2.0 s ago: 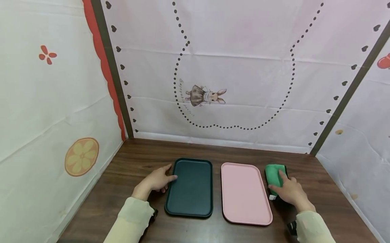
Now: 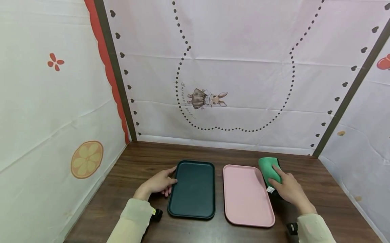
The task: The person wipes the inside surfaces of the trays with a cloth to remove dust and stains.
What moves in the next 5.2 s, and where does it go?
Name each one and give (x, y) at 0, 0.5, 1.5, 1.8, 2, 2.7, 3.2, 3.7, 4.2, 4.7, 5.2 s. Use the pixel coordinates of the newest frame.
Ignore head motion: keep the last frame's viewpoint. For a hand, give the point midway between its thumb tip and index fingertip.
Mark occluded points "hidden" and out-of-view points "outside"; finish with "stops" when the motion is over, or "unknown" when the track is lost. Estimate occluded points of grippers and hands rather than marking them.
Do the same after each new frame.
green cloth: (270, 171) (250, 169) (224, 170) (218, 171) (213, 172) (206, 175) (203, 174) (202, 174) stops
right hand: (262, 171) (242, 167) (217, 169) (211, 171) (207, 172) (199, 174) (197, 174) (195, 174) stops

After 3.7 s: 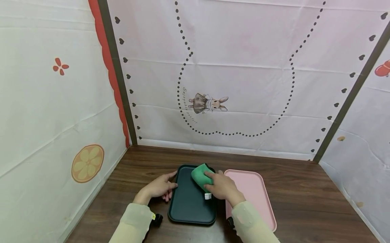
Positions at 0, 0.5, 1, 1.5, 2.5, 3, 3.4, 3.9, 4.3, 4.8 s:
green cloth: (203, 178) (201, 178) (200, 179) (200, 178) (198, 175) (196, 175) (192, 175) (189, 174) stops
right hand: (196, 178) (195, 180) (194, 180) (193, 179) (191, 176) (189, 177) (185, 176) (182, 176) stops

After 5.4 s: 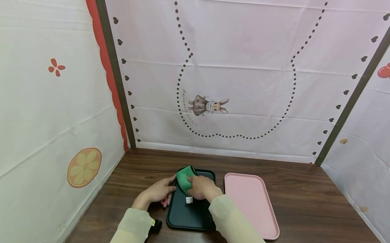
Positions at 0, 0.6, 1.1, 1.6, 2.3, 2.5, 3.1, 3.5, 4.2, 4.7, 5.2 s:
green cloth: (186, 181) (186, 184) (185, 185) (186, 186) (185, 188) (185, 188) (184, 190) (184, 191) (184, 196) (184, 199) (183, 200)
right hand: (179, 183) (179, 187) (178, 188) (178, 189) (177, 192) (177, 192) (177, 194) (176, 196) (177, 202) stops

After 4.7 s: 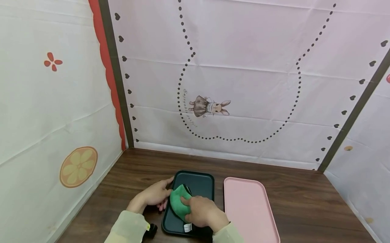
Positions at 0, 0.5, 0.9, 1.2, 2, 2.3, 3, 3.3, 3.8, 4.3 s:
green cloth: (181, 202) (181, 203) (180, 205) (180, 207) (180, 211) (180, 210) (182, 207) (182, 211) (183, 215) (187, 217)
right hand: (173, 208) (173, 208) (173, 210) (174, 212) (174, 214) (174, 213) (177, 211) (178, 217) (180, 220) (184, 221)

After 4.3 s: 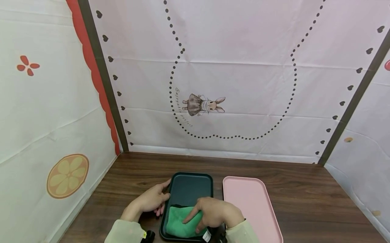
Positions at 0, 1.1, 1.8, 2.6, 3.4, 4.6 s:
green cloth: (185, 222) (197, 216) (198, 210) (198, 204) (198, 197) (198, 189)
right hand: (182, 226) (194, 221) (195, 215) (195, 209) (194, 202) (192, 193)

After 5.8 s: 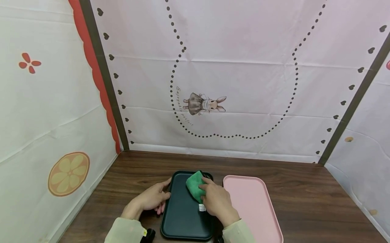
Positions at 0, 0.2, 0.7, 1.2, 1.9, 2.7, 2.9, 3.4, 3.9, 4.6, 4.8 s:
green cloth: (197, 187) (197, 187) (196, 186) (201, 184) (200, 184) (199, 183) (198, 182) (195, 181) (192, 179) (189, 178) (187, 178)
right hand: (192, 191) (191, 190) (191, 191) (192, 187) (190, 189) (189, 188) (188, 187) (185, 185) (182, 184) (178, 184) (177, 184)

